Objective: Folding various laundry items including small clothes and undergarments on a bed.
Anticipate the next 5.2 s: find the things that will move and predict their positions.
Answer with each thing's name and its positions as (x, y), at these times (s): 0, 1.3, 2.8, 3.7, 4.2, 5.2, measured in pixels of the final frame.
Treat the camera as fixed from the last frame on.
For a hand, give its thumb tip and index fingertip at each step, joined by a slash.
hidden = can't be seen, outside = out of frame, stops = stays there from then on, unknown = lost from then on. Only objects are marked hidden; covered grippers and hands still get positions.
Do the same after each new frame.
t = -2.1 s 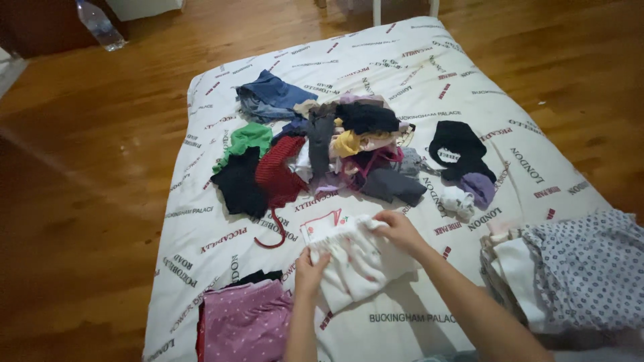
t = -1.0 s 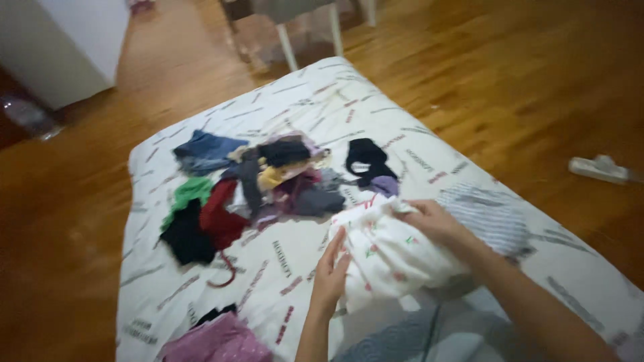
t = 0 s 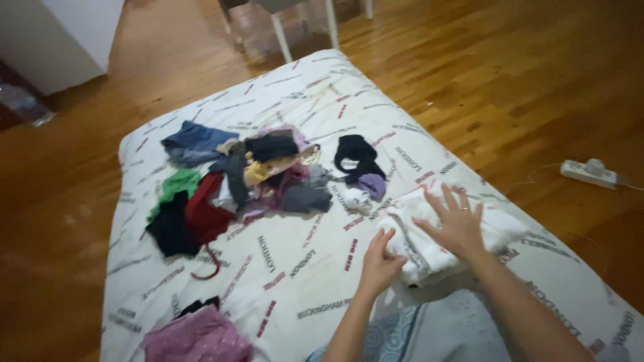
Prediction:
light gray patterned shorts: (318, 175) (320, 179) (281, 271) (276, 288) (214, 222) (280, 284)
left hand: (404, 260)/(392, 231) (286, 288)/(282, 279) (249, 294)/(252, 269) (247, 287)/(260, 268) (192, 246)/(177, 231) (275, 309)/(277, 302)
right hand: (415, 225)/(424, 192) (317, 184)/(327, 179) (317, 264)/(311, 247) (295, 257)/(288, 245) (255, 202)/(246, 189) (306, 275)/(309, 269)

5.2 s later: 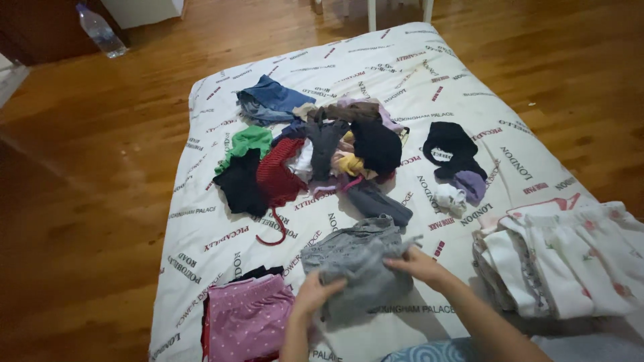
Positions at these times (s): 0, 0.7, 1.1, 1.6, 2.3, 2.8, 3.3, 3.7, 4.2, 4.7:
light gray patterned shorts: (360, 266) (341, 265) (257, 288) (245, 310) stops
dark gray shorts: (379, 204) (379, 204) (379, 204) (379, 204) (380, 200) (368, 235) (391, 283) (385, 295) (389, 283) (372, 285)
left hand: (348, 291)/(347, 282) (321, 270)/(297, 255) (225, 290)/(229, 275) (269, 307)/(232, 289) (368, 265)/(362, 254) (362, 256)/(353, 226) (375, 264)/(370, 258) (372, 269)/(363, 259) (362, 269)/(354, 261) (348, 249)/(338, 245)
right hand: (385, 263)/(384, 257) (361, 260)/(366, 250) (293, 284)/(301, 259) (304, 308)/(307, 298) (407, 206)/(416, 205) (374, 257)/(366, 237) (394, 277)/(387, 256) (388, 270)/(376, 256) (394, 246)/(391, 241) (397, 286)/(397, 262)

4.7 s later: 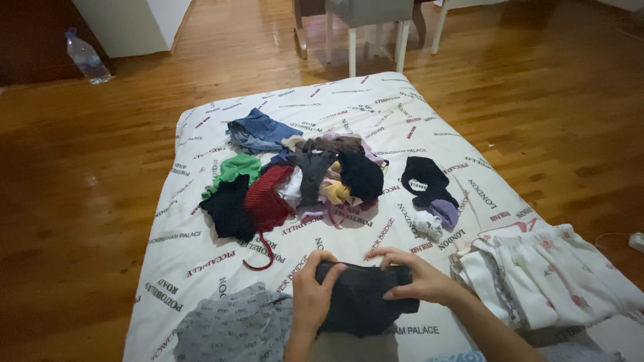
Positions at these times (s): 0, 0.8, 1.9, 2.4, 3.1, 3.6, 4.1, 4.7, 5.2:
dark gray shorts: (364, 297) (379, 300) (356, 287) (373, 262) (365, 256) (352, 282) (354, 253) (361, 291) (353, 293)
left hand: (341, 263)/(331, 261) (359, 272)/(345, 245) (365, 268)/(360, 262) (314, 264)/(295, 237) (352, 263)/(346, 255) (339, 258)/(339, 254) (326, 276)/(317, 265) (354, 344)/(354, 334) (351, 339)/(352, 330)
right hand: (387, 298)/(386, 275) (389, 301)/(384, 282) (373, 273)/(370, 263) (427, 232)/(419, 226) (374, 270)/(374, 259) (375, 264)/(367, 231) (387, 270)/(378, 262) (386, 255)/(391, 255) (345, 307)/(336, 291)

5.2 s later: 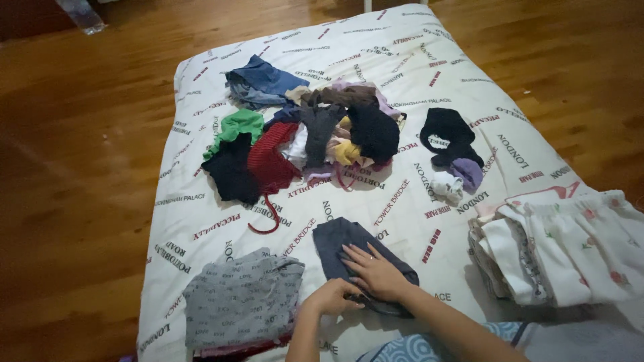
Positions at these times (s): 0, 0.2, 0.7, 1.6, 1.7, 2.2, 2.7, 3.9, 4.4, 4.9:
dark gray shorts: (362, 263) (365, 268) (361, 253) (340, 238) (313, 245) (244, 306) (238, 300) stops
black ruffled garment: (232, 171) (232, 171) (232, 171) (232, 171) (232, 171) (232, 171) (232, 171) (230, 174) (321, 220) (369, 276)
left hand: (359, 308)/(361, 299) (359, 306)/(354, 298) (342, 255)/(334, 242) (305, 224)/(299, 221) (276, 232)/(270, 228) (216, 296)/(207, 295) (263, 257)/(250, 251) (274, 232)/(266, 221) (339, 238)/(297, 203) (352, 240)/(356, 235)
right hand: (354, 277)/(344, 261) (355, 278)/(345, 266) (388, 252)/(384, 243) (358, 226)/(360, 233) (334, 229)/(338, 234) (267, 285)/(274, 277) (301, 249)/(301, 259) (266, 200)/(262, 194) (358, 212)/(344, 206) (365, 258)/(356, 220)

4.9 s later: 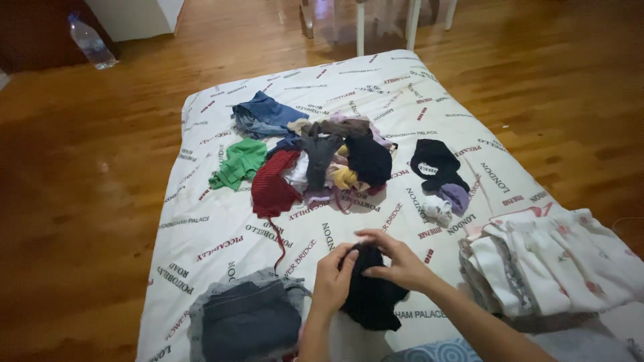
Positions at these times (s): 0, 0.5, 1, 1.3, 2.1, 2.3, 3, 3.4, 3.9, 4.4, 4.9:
black ruffled garment: (372, 287) (386, 252) (369, 254) (386, 252) (375, 233) (383, 245) (372, 182) (378, 263) (378, 259) (367, 245) (367, 261)
left hand: (356, 253)/(359, 248) (330, 247)/(332, 232) (369, 218)/(359, 193) (352, 278)/(347, 267) (333, 190)/(332, 189) (378, 184)/(368, 175) (345, 159)/(352, 151) (381, 312)/(386, 306) (358, 271)/(358, 262) (357, 258)/(329, 248) (349, 273)/(342, 240)
right hand: (368, 271)/(359, 236) (406, 223)/(401, 210) (373, 229)/(369, 202) (396, 204)/(389, 202) (415, 187)/(408, 176) (411, 204)/(391, 179) (387, 184)/(382, 173) (414, 308)/(410, 308) (404, 266)/(396, 263) (386, 246)/(404, 237) (383, 256)/(378, 242)

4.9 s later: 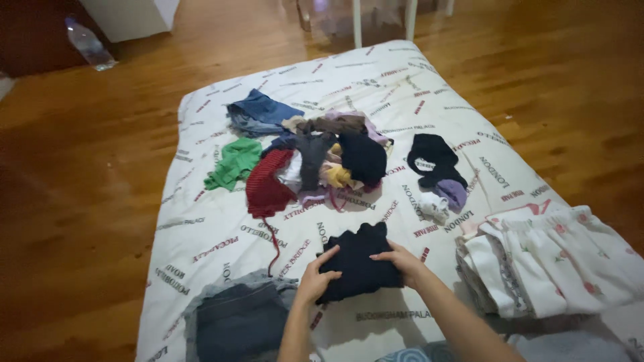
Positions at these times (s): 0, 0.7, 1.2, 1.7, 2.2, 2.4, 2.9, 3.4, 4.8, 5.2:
black ruffled garment: (358, 262) (235, 316) (232, 323) (235, 314) stops
dark gray thong: (314, 154) (314, 154) (314, 154) (314, 154) (310, 149) (305, 156) (361, 291) (363, 267) (370, 281) (364, 278)
left hand: (340, 276)/(332, 242) (216, 345)/(197, 309) (261, 301)/(230, 287) (332, 262)/(317, 249) (330, 260)/(321, 251) (328, 262)/(322, 251) (358, 270)/(357, 263) (336, 265)/(335, 258) (320, 310)/(332, 304) (335, 292)/(341, 282)
right hand: (373, 258)/(369, 243) (265, 323)/(266, 273) (298, 300)/(300, 281) (318, 225)/(318, 220) (297, 188)/(302, 174) (302, 185)/(301, 179) (356, 260)/(351, 244) (389, 253)/(381, 239) (430, 286)/(416, 281) (367, 300)/(360, 284)

